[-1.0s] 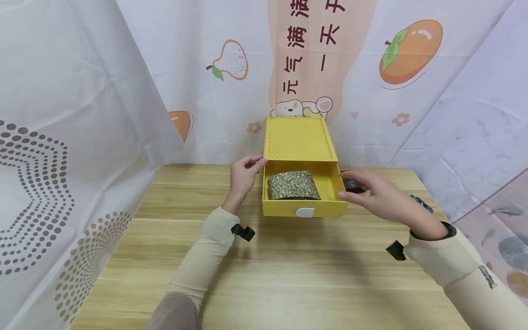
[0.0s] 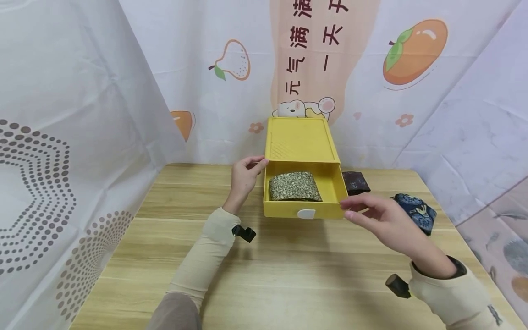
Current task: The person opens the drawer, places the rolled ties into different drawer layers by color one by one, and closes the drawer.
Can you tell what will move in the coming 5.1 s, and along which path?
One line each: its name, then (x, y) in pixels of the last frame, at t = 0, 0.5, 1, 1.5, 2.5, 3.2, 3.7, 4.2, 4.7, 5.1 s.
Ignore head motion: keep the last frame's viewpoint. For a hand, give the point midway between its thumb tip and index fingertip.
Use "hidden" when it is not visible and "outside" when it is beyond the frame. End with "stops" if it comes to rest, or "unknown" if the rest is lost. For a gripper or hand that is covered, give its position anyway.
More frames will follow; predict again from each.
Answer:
yellow drawer with white handle: (306, 204) (306, 204) (306, 204) (306, 204) (307, 202) (305, 189) (303, 176) (303, 168) stops
right hand: (343, 210) (318, 230) (301, 233) (297, 223) (302, 213) (300, 198) (298, 182) (297, 175) stops

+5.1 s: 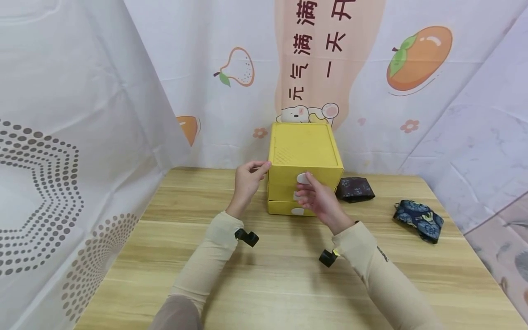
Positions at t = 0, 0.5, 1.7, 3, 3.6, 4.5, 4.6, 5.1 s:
yellow drawer with white handle: (290, 193) (290, 193) (290, 193) (300, 192) (300, 193) (302, 200) (302, 201) (303, 205)
right hand: (301, 180) (305, 187) (303, 200) (296, 196) (296, 197) (297, 208) (298, 209) (298, 215)

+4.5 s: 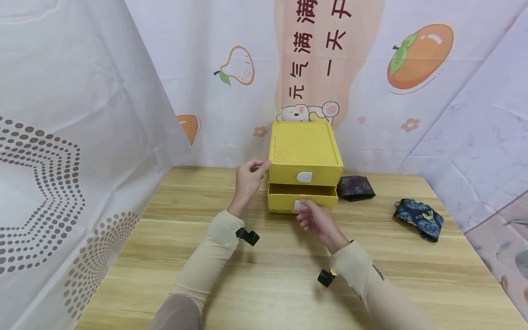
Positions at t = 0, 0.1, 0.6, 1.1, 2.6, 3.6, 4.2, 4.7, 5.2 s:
yellow drawer with white handle: (302, 198) (302, 199) (303, 204) (303, 209) (304, 224) (304, 232) stops
right hand: (297, 206) (298, 207) (298, 214) (298, 221) (299, 237) (298, 245) (306, 251) (324, 260) (344, 247)

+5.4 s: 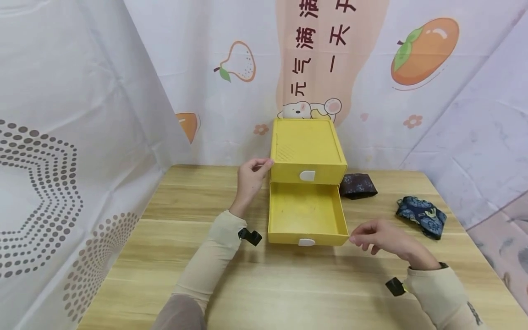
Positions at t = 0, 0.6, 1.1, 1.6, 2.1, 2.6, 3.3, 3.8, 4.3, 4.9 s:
right hand: (351, 242) (353, 226) (354, 210) (357, 199) (361, 189) (360, 183) (364, 178) stops

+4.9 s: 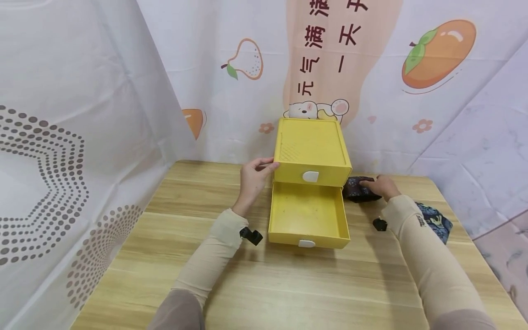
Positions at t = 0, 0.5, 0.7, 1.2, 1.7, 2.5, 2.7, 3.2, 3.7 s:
dark brown floral rolled tie: (360, 189) (359, 190) (358, 190) (358, 190) (359, 190) (360, 190) (362, 190) (365, 189) (374, 187)
right hand: (372, 181) (368, 185) (367, 185) (367, 185) (369, 186) (369, 186) (371, 186) (375, 187) (383, 183)

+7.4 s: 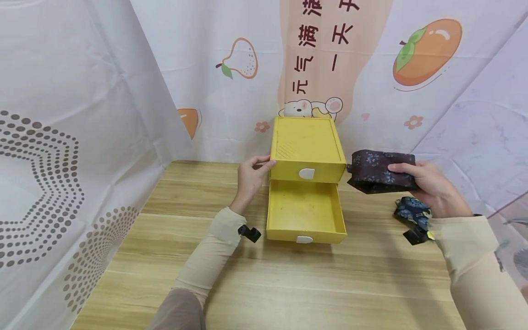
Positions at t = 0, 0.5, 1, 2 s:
dark brown floral rolled tie: hidden hidden (357, 176) (308, 197)

